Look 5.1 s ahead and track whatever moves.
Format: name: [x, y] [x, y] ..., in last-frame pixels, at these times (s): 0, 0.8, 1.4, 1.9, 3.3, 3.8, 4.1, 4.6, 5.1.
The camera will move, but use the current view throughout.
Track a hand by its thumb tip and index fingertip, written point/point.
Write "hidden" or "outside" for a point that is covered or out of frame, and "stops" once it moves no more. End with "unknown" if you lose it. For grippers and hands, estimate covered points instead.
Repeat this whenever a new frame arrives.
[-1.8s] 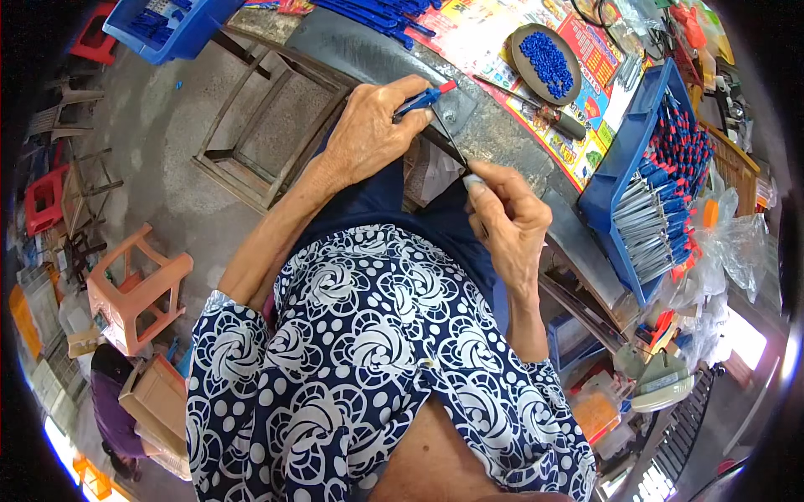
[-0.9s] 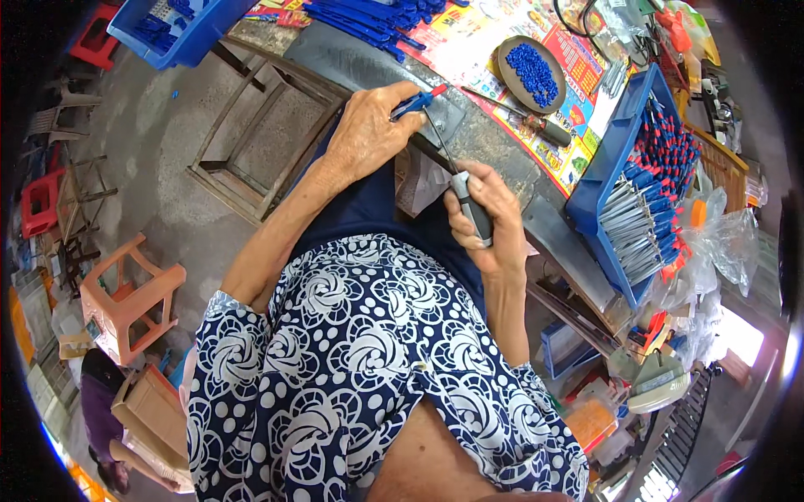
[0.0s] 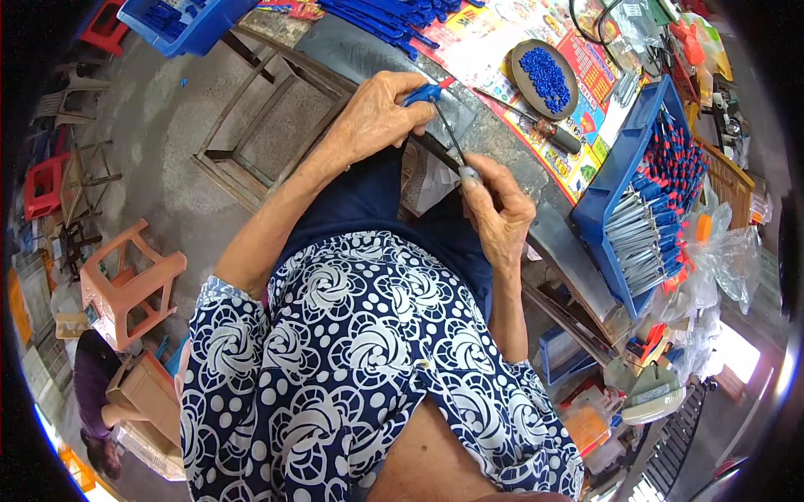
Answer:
grey and black handled screwdriver: [467, 173] [473, 178] [482, 188] [478, 184] [467, 183] stops
metal drawing compass with blue head and red tip: [416, 99] [422, 103] [443, 109] [434, 98] [422, 102] [424, 100] [418, 103] [423, 98] [415, 104]
left hand: [432, 110]/[432, 109] [433, 107]/[422, 106] [444, 120]/[436, 111] [430, 107]/[428, 93] [417, 110]/[413, 100] [419, 110]/[414, 98] [415, 112]/[411, 99] [420, 106]/[416, 93] [413, 115]/[406, 104]
right hand: [468, 181]/[469, 157] [471, 183]/[474, 160] [486, 199]/[483, 173] [480, 206]/[474, 172] [458, 195]/[479, 169] [499, 176]/[453, 174] [467, 187]/[476, 165] [487, 179]/[451, 178] [467, 193]/[466, 178]

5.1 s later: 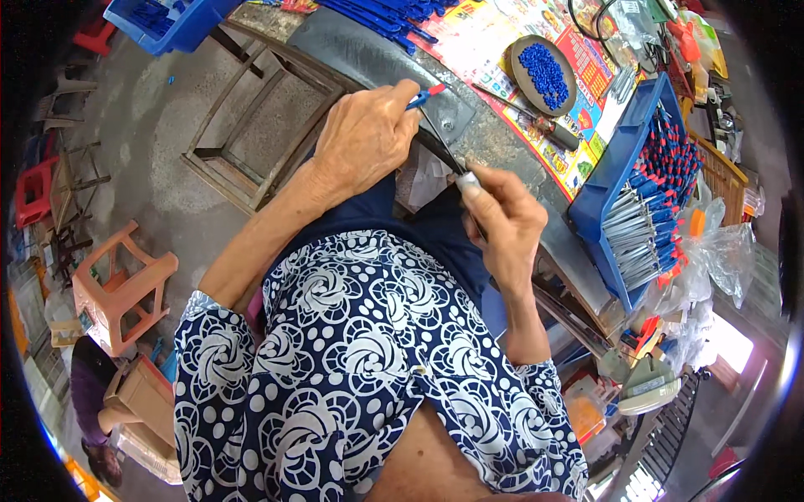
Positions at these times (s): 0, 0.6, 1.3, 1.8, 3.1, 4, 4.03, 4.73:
left hand: [414, 113]/[407, 102] [418, 108]/[409, 100] [423, 108]/[423, 91] stops
right hand: [468, 193]/[467, 177] [457, 190]/[467, 168] [463, 189]/[476, 163] [479, 177]/[466, 164] [497, 177]/[462, 162] [480, 176]/[466, 160] [481, 176]/[466, 160] [463, 189]/[467, 164]

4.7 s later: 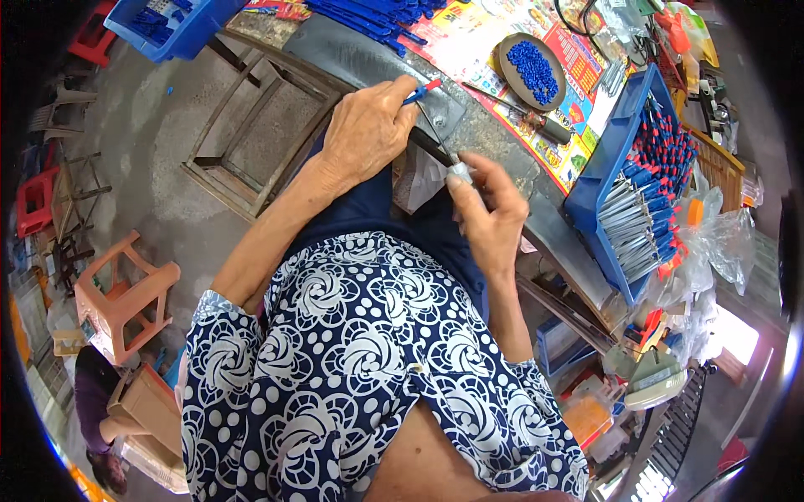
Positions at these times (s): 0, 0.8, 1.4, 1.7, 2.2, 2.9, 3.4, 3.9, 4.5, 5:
grey and black handled screwdriver: [459, 172] [458, 173] [453, 170] [454, 170] [461, 173] [463, 163] [462, 172] [472, 180] [459, 192] [459, 192]
metal drawing compass with blue head and red tip: [413, 98] [413, 98] [401, 97] [394, 108] [400, 108] [410, 107] [412, 112] stops
left hand: [412, 104]/[410, 91] [411, 107]/[410, 93] [409, 103]/[405, 89] [415, 115]/[419, 109] [418, 119]/[424, 108] [421, 116]/[416, 109] [423, 120]/[418, 102] [421, 117]/[418, 107] [422, 124]/[420, 105] [421, 124]/[419, 107]
right hand: [456, 183]/[460, 159] [470, 170]/[457, 156] [467, 172]/[452, 151] [458, 177]/[451, 153] [465, 179]/[457, 159] [471, 192]/[466, 162] [467, 194]/[465, 164] [479, 180]/[468, 165] [471, 189]/[454, 176] [469, 187]/[454, 172]

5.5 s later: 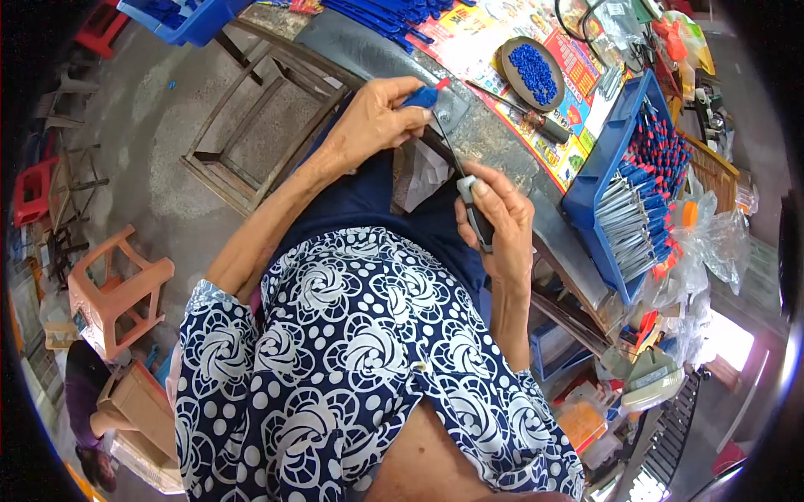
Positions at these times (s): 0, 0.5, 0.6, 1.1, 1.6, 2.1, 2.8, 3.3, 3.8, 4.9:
grey and black handled screwdriver: [466, 187] [516, 172] [521, 170] [515, 163] [502, 158] [498, 159] [499, 166] stops
metal drawing compass with blue head and red tip: [416, 104] [378, 103] [379, 103] [379, 94] [389, 88] [411, 86] [443, 128] [441, 137] [536, 170] [642, 241]
left hand: [425, 114]/[431, 106] [368, 63]/[406, 66] [368, 61]/[407, 67] [367, 53]/[409, 58] [383, 45]/[420, 53] [418, 61]/[446, 55] [463, 114]/[484, 100] [477, 130]/[487, 97] [542, 173]/[547, 133] [474, 162]/[481, 150]
right hand: [480, 185]/[462, 169] [510, 180]/[518, 156] [515, 177]/[524, 154] [518, 171]/[518, 147] [517, 172]/[514, 148] [498, 166]/[502, 142] [497, 128]/[504, 98] [490, 115]/[483, 103] [588, 155]/[579, 151] [668, 232]/[664, 222]

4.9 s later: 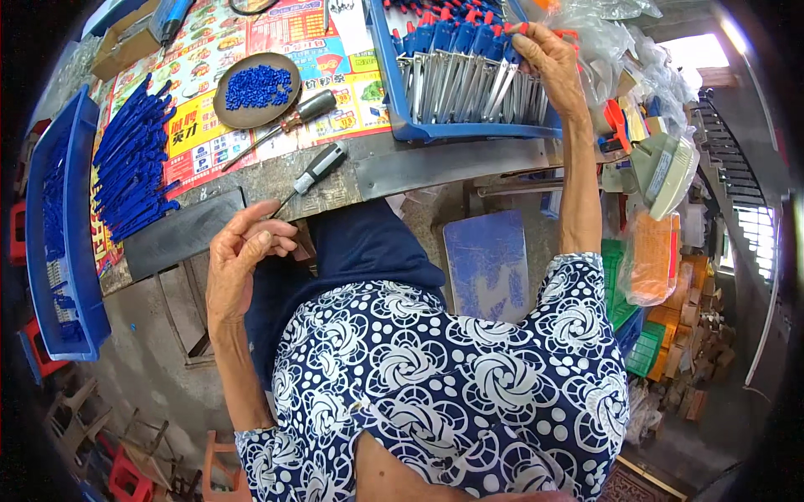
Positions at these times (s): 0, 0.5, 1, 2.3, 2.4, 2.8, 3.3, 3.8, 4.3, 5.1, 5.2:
metal drawing compass with blue head and red tip: [505, 75] [495, 65] hidden hidden hidden hidden [95, 309] [198, 470] outside outside outside
left hand: [269, 232]/[276, 205] [265, 240]/[272, 215] [238, 280]/[243, 255] [186, 408]/[185, 402] [193, 423]/[191, 418] [247, 496]/[247, 490] outside outside outside outside outside
right hand: [516, 39]/[506, 34] [506, 39]/[499, 34] [240, 235]/[223, 234] [194, 81]/[168, 80] [195, 59]/[169, 59] outside [54, 317]/[45, 301] [181, 481]/[172, 476] outside [195, 487]/[187, 478] [196, 477]/[186, 468]

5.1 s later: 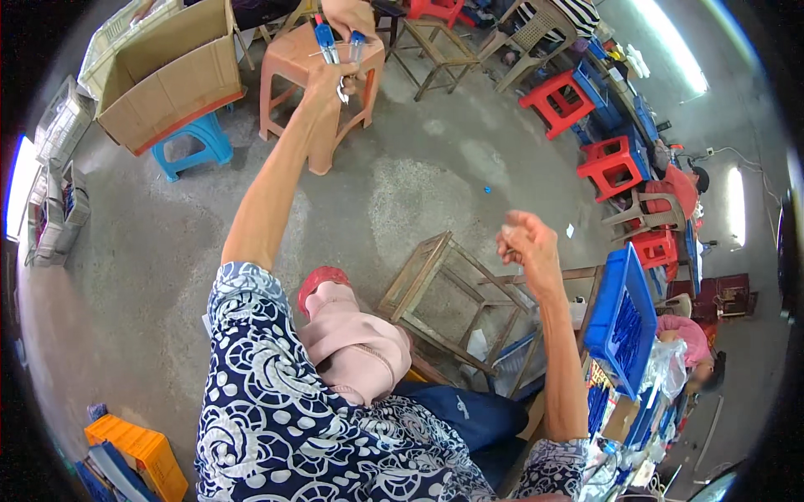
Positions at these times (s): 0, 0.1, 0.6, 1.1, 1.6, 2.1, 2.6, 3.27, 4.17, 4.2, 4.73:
metal drawing compass with blue head and red tip: [330, 56] [333, 53] [376, 109] [552, 320] [560, 406] [541, 460] stops
left hand: [359, 64]/[359, 68] [358, 62]/[356, 62] [366, 75]/[381, 92] [533, 277]/[531, 292] [547, 380]/[542, 386] [540, 454]/[533, 459] [558, 455]/[551, 467] stops
right hand: [509, 229]/[507, 217] [508, 248]/[508, 234] [504, 323]/[500, 315] [481, 393]/[478, 386] [483, 439]/[483, 431] outside outside/[520, 500] outside outside/[511, 500] stops

